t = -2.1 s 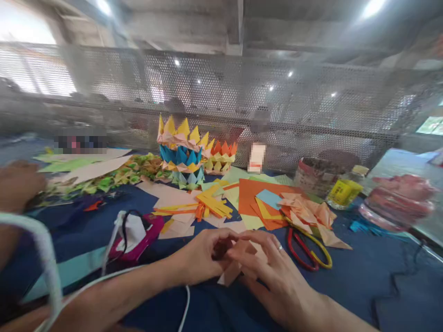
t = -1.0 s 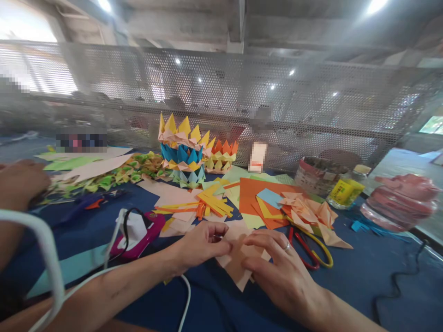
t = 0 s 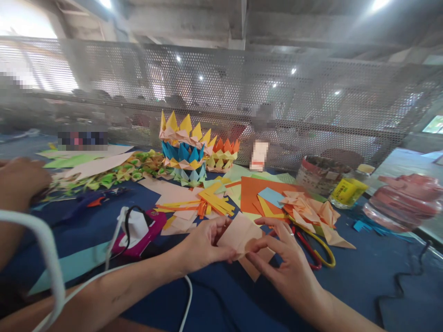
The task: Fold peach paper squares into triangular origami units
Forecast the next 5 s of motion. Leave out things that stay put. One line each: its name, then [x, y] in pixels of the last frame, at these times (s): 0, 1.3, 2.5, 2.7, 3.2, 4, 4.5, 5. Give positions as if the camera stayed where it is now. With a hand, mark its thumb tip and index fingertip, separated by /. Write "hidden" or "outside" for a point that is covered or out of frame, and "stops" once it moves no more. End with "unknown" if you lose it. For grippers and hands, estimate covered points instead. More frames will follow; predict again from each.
partly folded peach origami paper: [239, 235] [241, 239] [245, 243] [245, 243] [246, 243] [247, 241] [246, 241] [248, 245]
left hand: [244, 256]/[245, 231] [248, 256]/[248, 239] [241, 254]/[239, 256] [241, 254]/[240, 255] [245, 253]/[242, 258] [245, 253]/[239, 260] [244, 254]/[238, 262] [244, 254]/[236, 265]
right hand: [253, 250]/[252, 253] [248, 251]/[256, 263] [250, 253]/[262, 231] [247, 251]/[255, 227] [249, 254]/[253, 231] [248, 249]/[255, 228] [248, 249]/[254, 228] [246, 254]/[252, 225]

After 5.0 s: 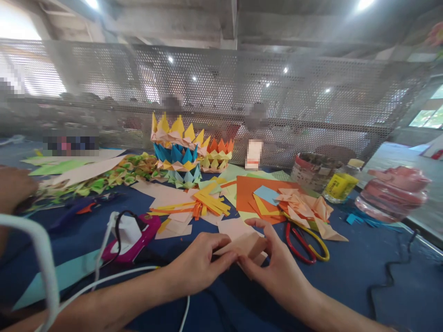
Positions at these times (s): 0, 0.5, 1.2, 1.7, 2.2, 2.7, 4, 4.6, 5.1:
partly folded peach origami paper: [244, 243] [240, 237] [238, 230] [237, 233] [230, 245] [226, 242] [238, 229] stops
left hand: [239, 253]/[232, 264] [237, 247]/[228, 256] [236, 243]/[224, 252] [240, 251]/[233, 261] [237, 248]/[236, 252] [236, 240]/[233, 243] [233, 251]/[247, 253] [240, 247]/[234, 249] [237, 245]/[229, 242]
right hand: [241, 253]/[247, 224] [244, 249]/[249, 223] [245, 241]/[251, 220] [244, 242]/[243, 244] [242, 249]/[250, 259] [239, 249]/[247, 262] [246, 239]/[248, 255] [241, 244]/[243, 256] [238, 247]/[243, 259]

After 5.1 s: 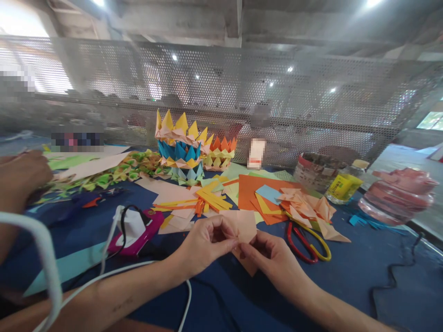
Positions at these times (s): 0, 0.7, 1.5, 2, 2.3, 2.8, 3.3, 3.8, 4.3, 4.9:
left hand: [239, 242]/[231, 239] [238, 244]/[236, 232] [241, 242]/[234, 205] [244, 245]/[244, 240] [245, 245]/[240, 245] [245, 247]/[238, 248] [243, 244]/[241, 247] [244, 243]/[243, 244] [247, 248]/[246, 248] [241, 235]/[241, 252]
right hand: [240, 245]/[244, 256] [238, 245]/[240, 255] [238, 246]/[241, 263] [239, 246]/[245, 267] [237, 249]/[242, 268] [236, 253]/[244, 269] [239, 250]/[238, 261] [241, 249]/[241, 264] [237, 251]/[239, 269] [238, 249]/[241, 264]

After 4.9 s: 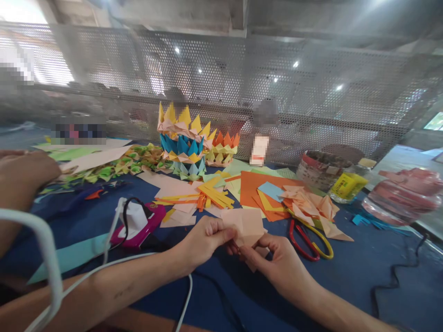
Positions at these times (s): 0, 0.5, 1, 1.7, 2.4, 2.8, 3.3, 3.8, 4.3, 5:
partly folded peach origami paper: [244, 227] [238, 232] [232, 247] [235, 248] [249, 246] [251, 247] [251, 244] stops
left hand: [244, 231]/[243, 248] [248, 250]/[250, 238] [242, 244]/[242, 242] [243, 236]/[234, 230] [230, 246]/[249, 241] [234, 248]/[249, 237] [234, 250]/[247, 232] [234, 251]/[245, 232] [235, 249]/[245, 246] [235, 251]/[242, 249]
right hand: [240, 246]/[243, 261] [239, 255]/[242, 269] [251, 233]/[252, 246] [247, 242]/[245, 227] [260, 233]/[254, 223] [273, 262]/[246, 240] [274, 242]/[251, 231] [267, 230]/[255, 223] [266, 240]/[253, 239] [264, 247]/[254, 248]

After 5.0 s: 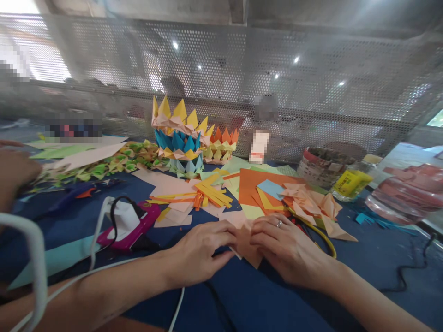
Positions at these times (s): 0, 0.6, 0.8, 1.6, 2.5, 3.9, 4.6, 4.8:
left hand: [233, 251]/[241, 249] [233, 251]/[243, 245] [233, 251]/[242, 246] [236, 260]/[243, 265] [234, 271]/[247, 262] [234, 278]/[252, 262] stops
right hand: [264, 247]/[252, 248] [271, 229]/[254, 224] [266, 232]/[253, 228] [245, 263]/[252, 263] [254, 258]/[260, 256] [256, 259]/[263, 258] [250, 257]/[260, 257] [250, 260]/[261, 256]

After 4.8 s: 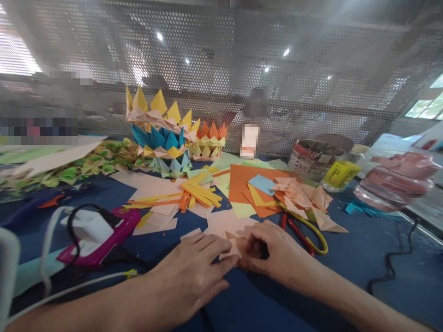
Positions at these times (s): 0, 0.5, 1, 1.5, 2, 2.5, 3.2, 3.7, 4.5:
partly folded peach origami paper: [236, 250] [236, 251] [236, 252] [243, 255] [243, 264] stops
left hand: [225, 284]/[240, 264] [225, 288]/[239, 269] [225, 287]/[234, 271] [223, 285]/[234, 273] [226, 299]/[242, 280] [227, 305]/[244, 287] [232, 302]/[251, 279] [232, 313]/[250, 285] [236, 317]/[254, 286]
right hand: [240, 262]/[252, 256] [240, 263]/[250, 257] [248, 267]/[253, 258] [259, 256]/[249, 247] [255, 299]/[252, 286] [244, 266]/[250, 267] [245, 262]/[254, 264] [245, 267]/[249, 254] [250, 263]/[251, 254]

